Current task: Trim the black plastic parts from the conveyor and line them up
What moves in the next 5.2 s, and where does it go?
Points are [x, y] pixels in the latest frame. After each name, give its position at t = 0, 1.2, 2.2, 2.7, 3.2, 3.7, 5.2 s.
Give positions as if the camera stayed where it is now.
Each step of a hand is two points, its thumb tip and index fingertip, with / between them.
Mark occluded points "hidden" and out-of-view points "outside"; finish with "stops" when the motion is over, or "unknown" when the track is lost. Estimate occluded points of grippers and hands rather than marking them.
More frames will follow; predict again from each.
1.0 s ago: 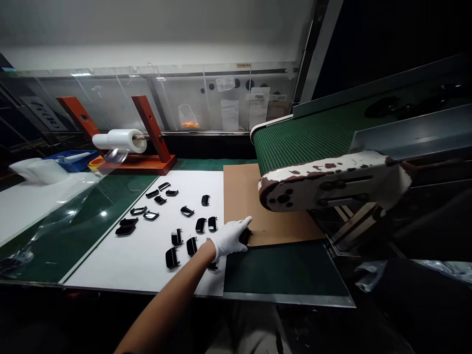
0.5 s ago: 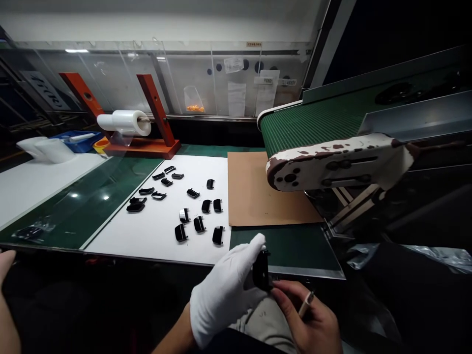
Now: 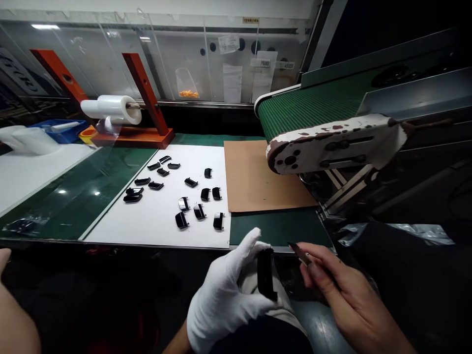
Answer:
glossy black plastic part: [266, 273] [268, 294] [267, 283] [267, 283] [268, 280] [267, 279] [266, 274]
left hand: [286, 307]/[269, 231] [292, 344]/[261, 240] [286, 321]/[259, 236] [287, 321]/[260, 236] [284, 314]/[266, 246] [283, 313]/[258, 241] [276, 302]/[260, 241]
right hand: [311, 265]/[291, 254] [262, 342]/[281, 280] [258, 332]/[282, 272] [261, 332]/[282, 274] [262, 325]/[284, 281] [261, 322]/[283, 284] [261, 315]/[282, 284]

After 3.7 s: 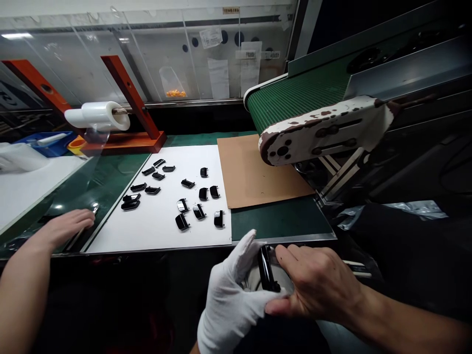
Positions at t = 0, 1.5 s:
left hand: [286, 299]/[257, 234] [279, 290]/[260, 234]

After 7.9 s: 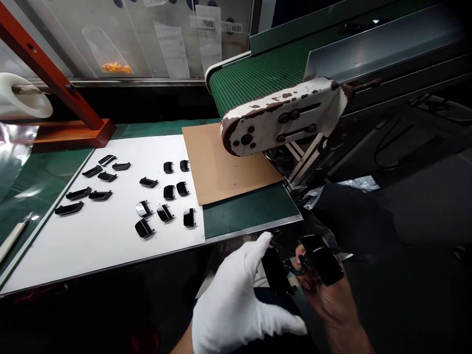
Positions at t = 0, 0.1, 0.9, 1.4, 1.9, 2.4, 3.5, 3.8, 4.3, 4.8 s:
glossy black plastic part: [275, 270] [275, 273] [263, 285] [263, 301] [262, 298] [261, 296] [221, 192] stops
glossy black plastic part: [322, 259] [322, 261] [308, 278] [300, 279] [289, 278] [281, 279] [266, 267] [263, 264] [256, 278] [252, 300]
black plastic runner: [298, 267] [298, 269] [284, 281] [282, 291] [275, 288] [271, 280] [279, 264] [281, 260] [271, 269] hidden
cream-handled trimming knife: hidden hidden [303, 308] [285, 333] [291, 303] [296, 278] [289, 281] [288, 282] [297, 288] [287, 303]
left hand: [309, 337]/[274, 232] [311, 334]/[280, 236] [280, 307]/[276, 287] [283, 320]/[266, 274] [283, 316]/[263, 265] [273, 316]/[268, 302] [233, 215]/[221, 200] [288, 316]/[258, 228] [268, 291]/[261, 243] [263, 313]/[251, 274]
right hand: [307, 259]/[300, 256] [304, 260]/[300, 257] [293, 281]/[284, 276] [280, 276]/[281, 284] [274, 276]/[270, 283] [277, 284]/[289, 294] unknown

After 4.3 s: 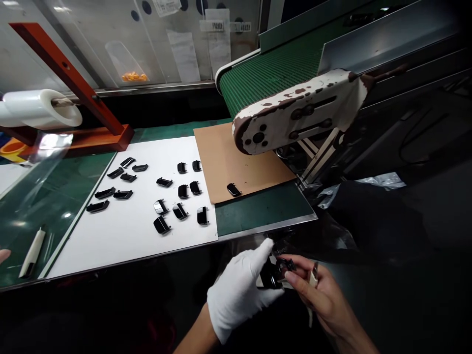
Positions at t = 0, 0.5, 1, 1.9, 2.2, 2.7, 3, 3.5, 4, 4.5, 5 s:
glossy black plastic part: [270, 274] [266, 298] [266, 282] [268, 289] [269, 296] [274, 352] [276, 342] [274, 333] [274, 316] [273, 304] [281, 294]
cream-handled trimming knife: [313, 286] [302, 301] [285, 271] [319, 223] [302, 257] hidden hidden hidden hidden hidden hidden
left hand: [282, 288]/[274, 240] [277, 310]/[265, 270] [261, 286]/[270, 263] unknown
right hand: [285, 272]/[278, 258] [275, 285]/[273, 286] [266, 270]/[266, 276] [329, 226]/[317, 234] [289, 310]/[298, 273] outside/[279, 286] outside/[273, 284] outside/[284, 289] outside/[284, 284] outside/[288, 287] outside/[299, 301]

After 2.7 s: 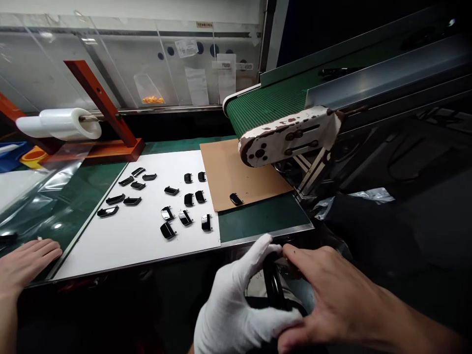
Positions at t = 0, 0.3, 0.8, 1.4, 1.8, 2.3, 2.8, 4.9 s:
glossy black plastic part: [274, 282] [275, 286] [274, 287] [273, 284] [272, 282] [278, 280] [283, 289] hidden
left hand: [299, 325]/[271, 239] [302, 322]/[277, 239] [299, 325]/[277, 238] [295, 316]/[273, 238] [294, 311]/[273, 242] [303, 306]/[278, 243] [308, 329]/[276, 244] unknown
right hand: outside/[279, 276] outside/[273, 274] [278, 350]/[283, 281] [279, 344]/[283, 278] [276, 336]/[287, 281] [285, 328]/[296, 293] [284, 343]/[298, 292] unknown

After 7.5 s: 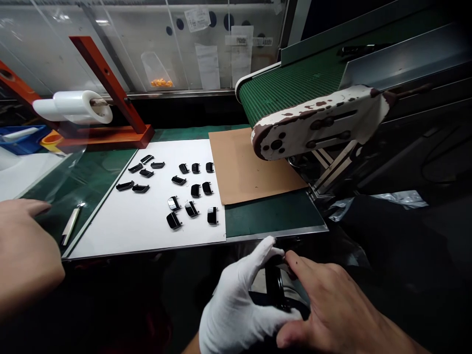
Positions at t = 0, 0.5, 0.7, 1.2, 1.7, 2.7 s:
glossy black plastic part: [275, 284] [275, 282] [274, 280] [270, 277] [264, 271] [260, 266]
left hand: [301, 323]/[280, 245] [299, 323]/[273, 242] [299, 322]/[273, 242] [293, 308]/[269, 241] [289, 299]/[263, 237] [278, 298]/[248, 233]
right hand: [279, 346]/[281, 274] [276, 334]/[280, 266] [277, 324]/[280, 260] [276, 316]/[281, 268] [271, 305]/[281, 279] [286, 282]/[284, 258]

